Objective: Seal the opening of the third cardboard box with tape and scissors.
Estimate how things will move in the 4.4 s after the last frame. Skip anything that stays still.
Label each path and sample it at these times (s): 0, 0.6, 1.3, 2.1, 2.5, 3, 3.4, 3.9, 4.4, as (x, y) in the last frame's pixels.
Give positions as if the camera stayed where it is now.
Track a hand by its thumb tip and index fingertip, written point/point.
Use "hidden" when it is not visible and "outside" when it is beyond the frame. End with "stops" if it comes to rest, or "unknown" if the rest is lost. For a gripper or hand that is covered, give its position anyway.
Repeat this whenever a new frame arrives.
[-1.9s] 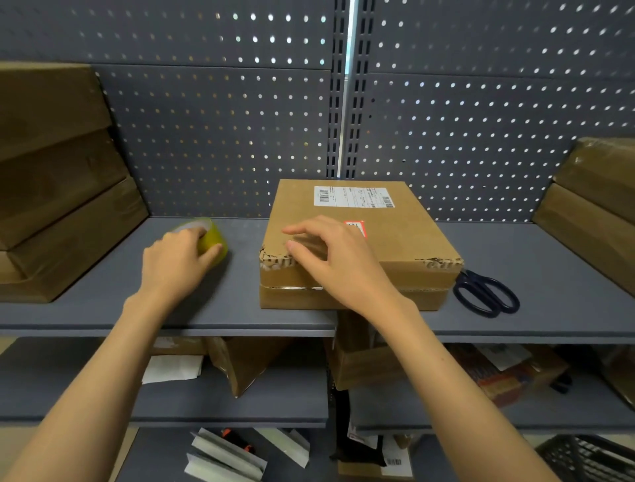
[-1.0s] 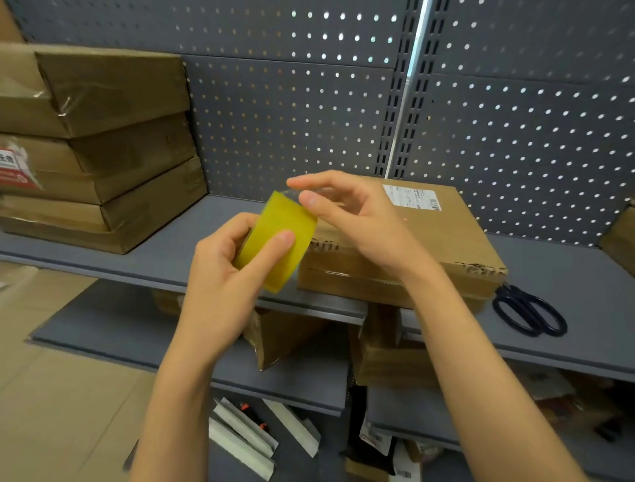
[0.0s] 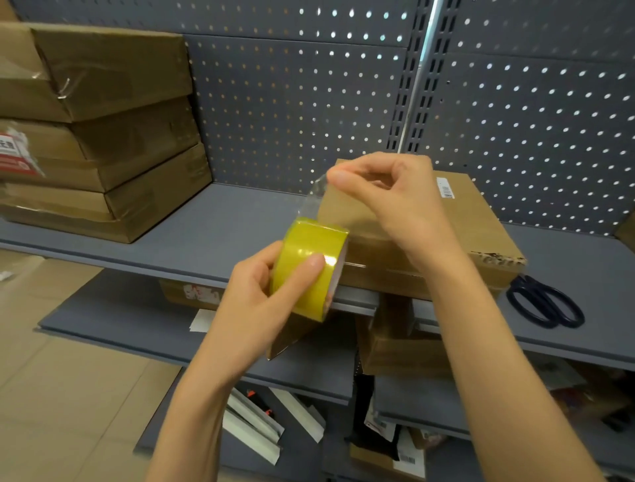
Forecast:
yellow tape roll: (311, 269) (319, 312) (319, 303) (321, 304) (322, 303) (322, 335) (317, 334) stops
left hand: (319, 257)/(328, 264) (332, 259)/(341, 286) (332, 256)/(344, 270) (339, 257)/(348, 271) (338, 265)/(344, 273) (334, 287)/(341, 308) (330, 294)/(310, 297) (328, 293)/(308, 266) (329, 290)/(320, 269)
right hand: (327, 177)/(325, 176) (326, 185)/(324, 183) (328, 192)/(325, 192) (338, 181)/(329, 190) (319, 214)/(313, 196) (324, 214)/(314, 197) stops

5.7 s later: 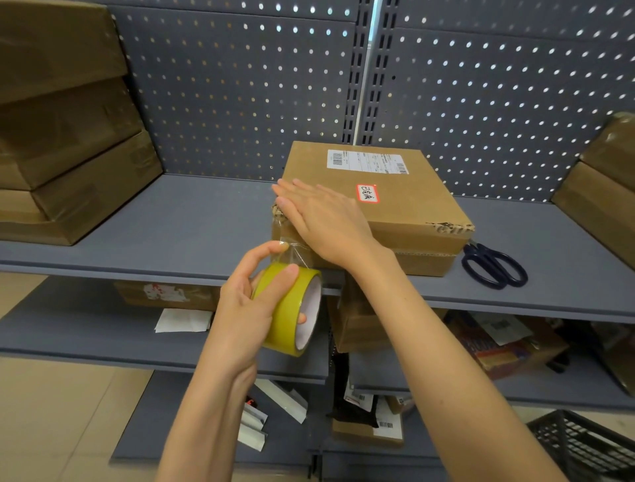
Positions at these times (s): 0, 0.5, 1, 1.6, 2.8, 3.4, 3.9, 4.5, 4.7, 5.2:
dark blue scissors: (488, 261) (488, 261) (488, 261) (486, 258) (398, 274) (371, 274) (366, 273) (358, 266) stops
left hand: (295, 264)/(290, 243) (294, 263)/(287, 249) (296, 264)/(286, 249) (294, 268)/(283, 252) (285, 270)/(279, 247) stops
right hand: (282, 198)/(273, 179) (311, 176)/(303, 164) (488, 210)/(476, 233) (475, 259)/(497, 269) (374, 296)/(400, 269) (356, 298)/(375, 278) (355, 297)/(367, 277) (348, 291)/(361, 274) (352, 292)/(362, 274) (354, 291)/(361, 273)

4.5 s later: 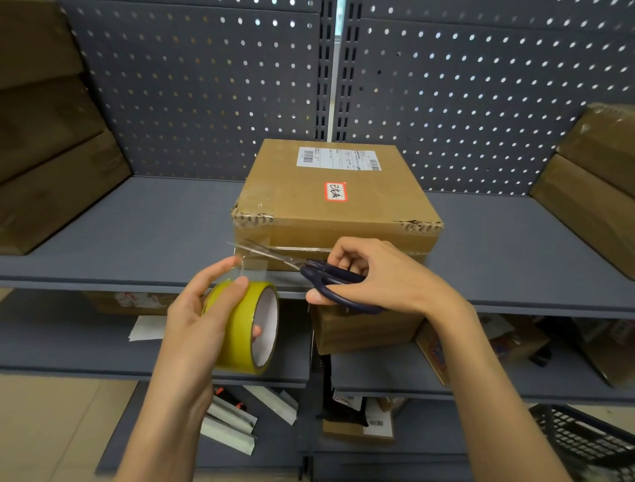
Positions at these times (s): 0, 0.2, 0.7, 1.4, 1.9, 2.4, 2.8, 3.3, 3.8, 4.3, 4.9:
yellow tape roll: (245, 326) (245, 326) (245, 325) (245, 325) (236, 325) (241, 321) (299, 318) (323, 315) (315, 322) (306, 300) (278, 324)
dark blue scissors: (313, 270) (316, 271) (314, 270) (310, 271) (300, 267) (388, 177) (468, 240) (458, 265) stops
left hand: (243, 276)/(239, 252) (243, 274)/(239, 251) (241, 274)/(238, 248) (241, 272)/(239, 248) (231, 271)/(231, 247) (231, 267)/(236, 243) (297, 264)/(303, 240) (325, 262)/(332, 245) (320, 270)/(330, 256) (315, 285)/(292, 239) (285, 291)/(299, 286)
right hand: (307, 296)/(326, 276) (310, 297)/(328, 276) (311, 296)/(326, 275) (305, 296)/(324, 284) (298, 297)/(318, 281) (370, 196)/(393, 201) (472, 250)/(488, 246) (455, 216)/(452, 208) (318, 252)/(308, 241) (309, 231)/(306, 239) (283, 183)/(281, 196)

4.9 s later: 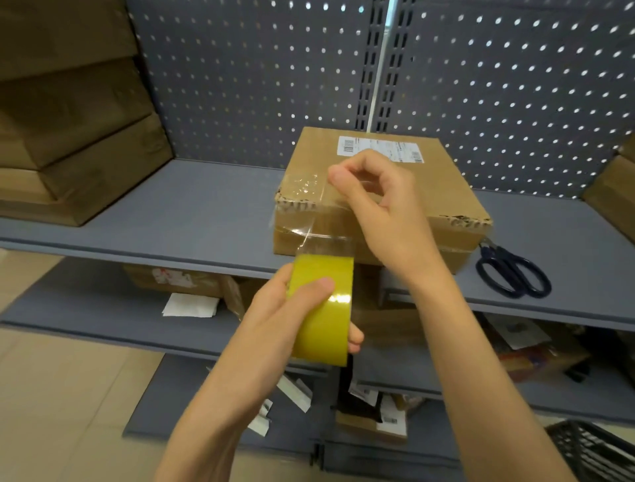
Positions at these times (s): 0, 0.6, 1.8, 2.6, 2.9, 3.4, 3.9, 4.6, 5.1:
yellow tape roll: (321, 309) (300, 292) (298, 291) (294, 322) (293, 322) (294, 320) (291, 315) (293, 321) (293, 320)
dark blue scissors: (506, 266) (506, 266) (506, 266) (506, 266) (506, 266) (506, 266) (506, 266) (506, 266) (495, 259)
left hand: (333, 276)/(342, 274) (312, 241)/(314, 245) (305, 249)/(312, 257) (303, 273)/(274, 249) (303, 277)/(287, 248) (305, 278)/(295, 246) (300, 275)/(299, 248) (297, 274)/(288, 249) (297, 272)/(287, 248)
right hand: (332, 169)/(329, 182) (302, 138)/(302, 153) (293, 182)/(288, 184) (291, 185)/(289, 176) (292, 186)/(289, 176) (291, 185)/(287, 166) (292, 185)/(289, 171) (444, 164)/(432, 163) (494, 254)/(518, 248)

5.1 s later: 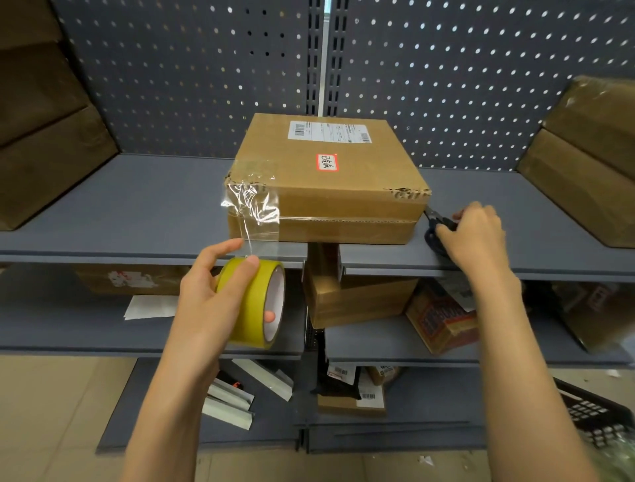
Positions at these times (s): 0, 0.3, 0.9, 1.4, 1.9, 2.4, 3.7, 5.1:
yellow tape roll: (252, 301) (253, 301) (253, 302) (254, 302) (252, 302) (252, 302) (245, 290) (320, 253)
dark blue scissors: (440, 228) (441, 228) (382, 182) (354, 248) (319, 256) (315, 254) (321, 241) (441, 224)
left hand: (252, 253)/(241, 232) (253, 253)/(241, 232) (250, 253)/(240, 232) (251, 254)/(242, 232) (247, 256)/(241, 231) (248, 255)/(245, 233) (238, 236)/(244, 215) (338, 207)/(326, 180)
right hand: (440, 224)/(461, 217) (443, 229)/(460, 238) (369, 203)/(398, 186) (345, 280)/(374, 248) (312, 285)/(333, 260) (311, 281)/(332, 263) (307, 274)/(334, 254) (450, 221)/(457, 222)

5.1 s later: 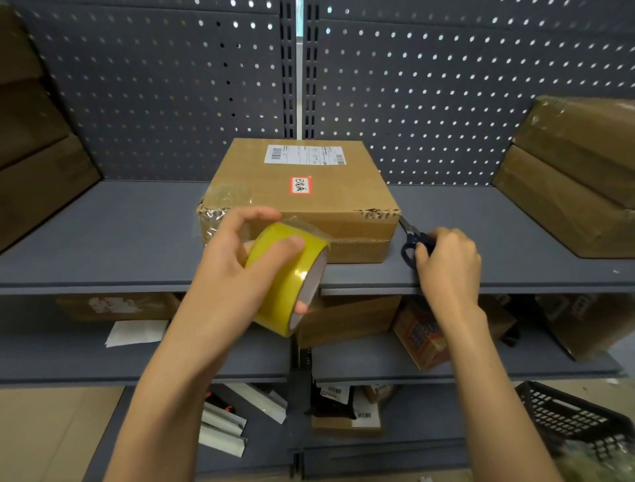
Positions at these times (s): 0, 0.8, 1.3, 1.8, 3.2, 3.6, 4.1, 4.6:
yellow tape roll: (288, 277) (132, 204) (136, 230) (123, 228) stops
dark blue scissors: (417, 241) (431, 251) stops
left hand: (299, 233)/(288, 207) (153, 209)/(116, 178) (155, 234)/(139, 214) (189, 184)/(205, 164) (224, 229)/(238, 187) (225, 237)/(236, 187) (210, 206)/(219, 187) (212, 207)/(223, 182)
right hand: (423, 238)/(431, 238) (321, 158)/(320, 159) (245, 164)/(251, 165) (227, 169)/(230, 195) (229, 229)/(249, 196) (239, 240)/(236, 181) (233, 206)/(252, 192) (228, 206)/(242, 193)

